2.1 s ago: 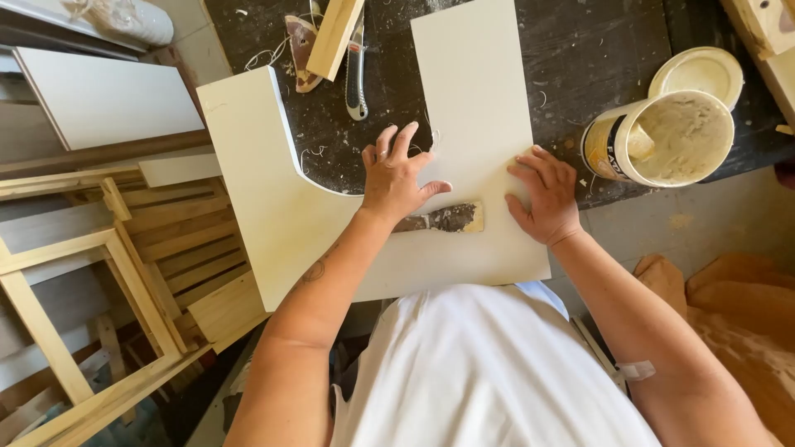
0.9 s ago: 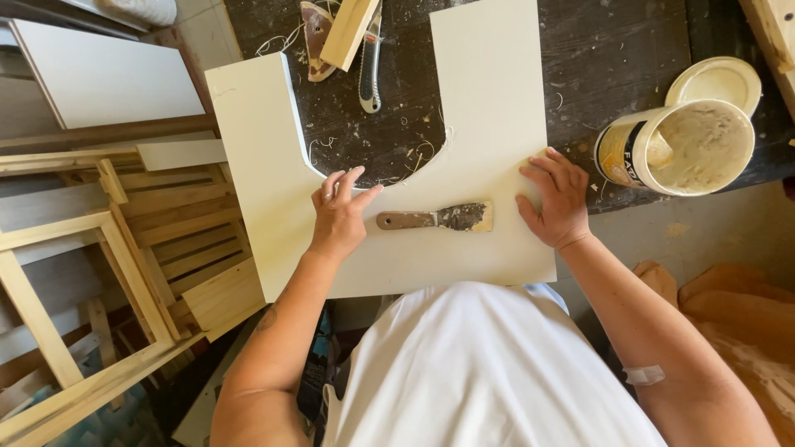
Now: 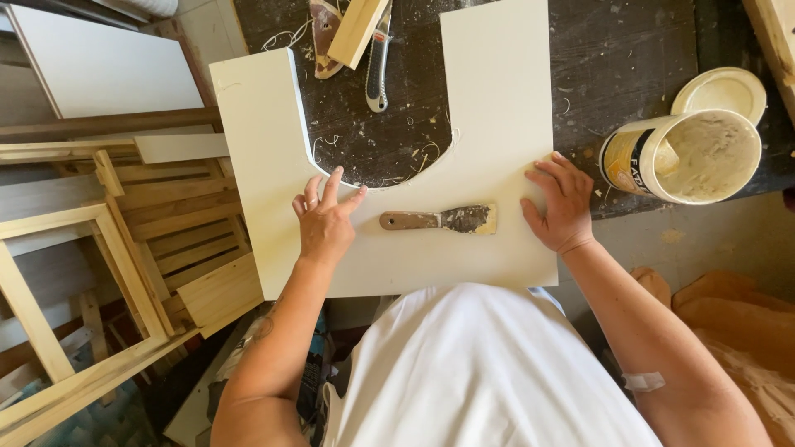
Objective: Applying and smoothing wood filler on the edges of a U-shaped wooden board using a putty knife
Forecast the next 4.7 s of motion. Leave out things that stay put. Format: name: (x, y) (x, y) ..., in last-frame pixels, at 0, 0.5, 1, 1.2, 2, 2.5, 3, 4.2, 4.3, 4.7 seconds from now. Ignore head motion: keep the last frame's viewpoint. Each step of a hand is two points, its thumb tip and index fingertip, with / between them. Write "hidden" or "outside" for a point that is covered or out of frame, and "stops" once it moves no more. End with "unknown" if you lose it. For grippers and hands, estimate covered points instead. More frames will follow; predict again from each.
left hand: (340, 210)/(362, 197) (350, 209)/(375, 194) (331, 204)/(351, 194) (335, 208)/(360, 194) (332, 198)/(349, 185) (328, 204)/(349, 192) (358, 205)/(378, 197) (386, 197)/(410, 186) (391, 198)/(414, 189) (423, 171)/(450, 151)

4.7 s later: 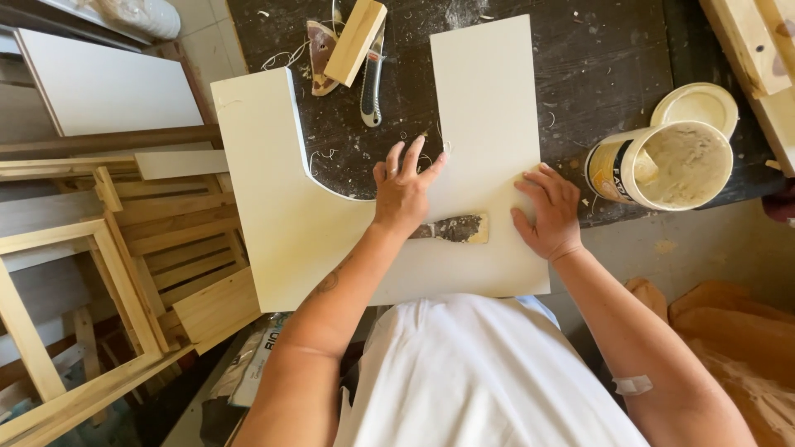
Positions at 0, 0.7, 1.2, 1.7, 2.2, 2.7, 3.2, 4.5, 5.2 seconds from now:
left hand: (416, 183)/(441, 164) (423, 173)/(431, 156) (424, 177)/(441, 163) (436, 189)/(443, 158) (428, 187)/(437, 159) (425, 182)/(434, 154) (427, 189)/(446, 169) (422, 103)/(435, 85) (405, 107)/(419, 95)

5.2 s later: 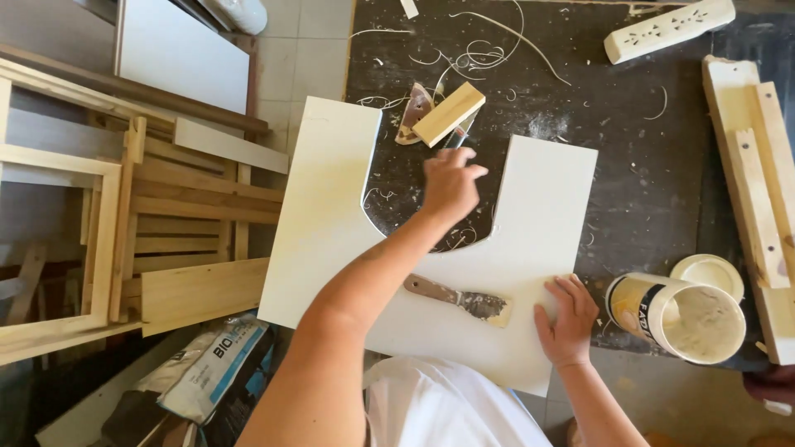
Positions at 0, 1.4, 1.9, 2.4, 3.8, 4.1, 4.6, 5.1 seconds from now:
left hand: (468, 182)/(483, 177) (363, 146)/(379, 148) (338, 209)/(356, 204) (334, 209)/(353, 207) (446, 243)/(471, 236) (466, 235)/(488, 230) (362, 218)/(381, 205) (339, 226)/(358, 207)

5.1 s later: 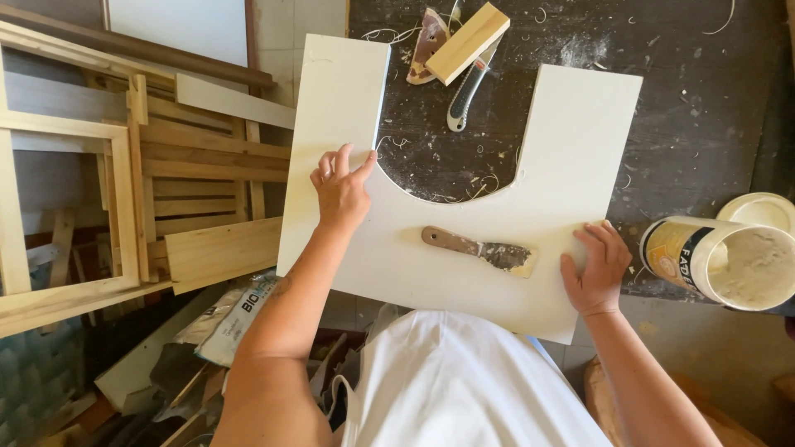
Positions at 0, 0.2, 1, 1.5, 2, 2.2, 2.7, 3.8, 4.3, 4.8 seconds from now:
left hand: (354, 180)/(373, 159) (350, 178)/(370, 159) (354, 181)/(373, 167) (365, 193)/(381, 183) (406, 223)/(415, 206) (410, 223)/(426, 207) (403, 216)/(419, 203) (402, 207)/(417, 199) (409, 205)/(424, 205) (418, 206)/(439, 205)

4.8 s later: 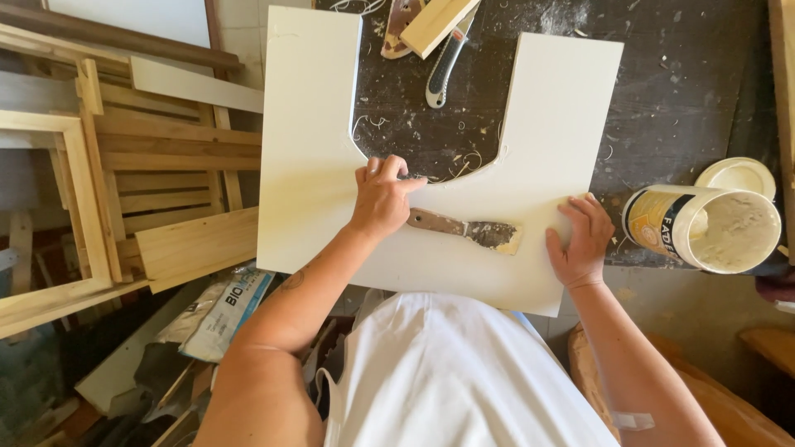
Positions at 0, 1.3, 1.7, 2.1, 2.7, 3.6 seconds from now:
putty knife: (466, 228) (469, 229) (675, 245) (781, 227) (766, 229) (766, 229)
left hand: (399, 189)/(421, 187) (454, 238)/(460, 200) (643, 258)/(660, 227) (721, 246)/(777, 199) (266, 211)/(229, 200) (246, 199)/(225, 190)
right hand: (550, 227)/(563, 208) (566, 245)/(576, 231) (603, 254)/(639, 234) (628, 260)/(655, 236) (660, 430)/(658, 396) (570, 248)/(556, 264)

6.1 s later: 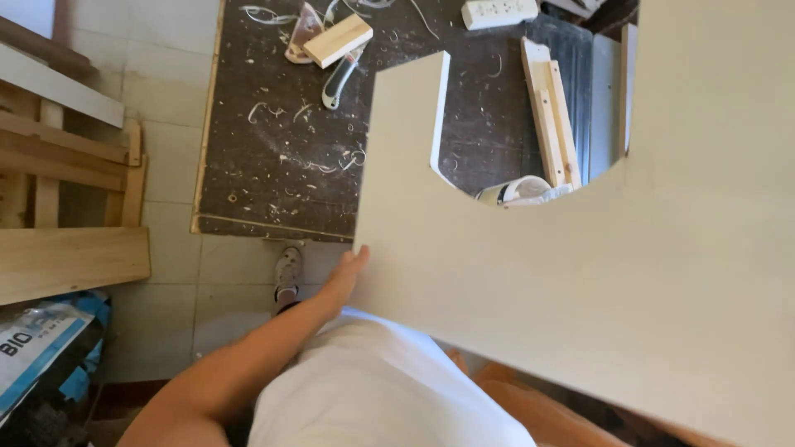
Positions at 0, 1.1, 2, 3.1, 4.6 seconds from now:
white U-shaped board: (540, 236) (349, 226) (352, 209) (357, 165) (391, 147)
small wooden block: (338, 40) (338, 40) (338, 40) (286, 222) hidden
left hand: (360, 240)/(355, 252) (132, 243)/(130, 259) (205, 173)/(151, 149) (267, 241)/(270, 187) (281, 377)/(263, 383)

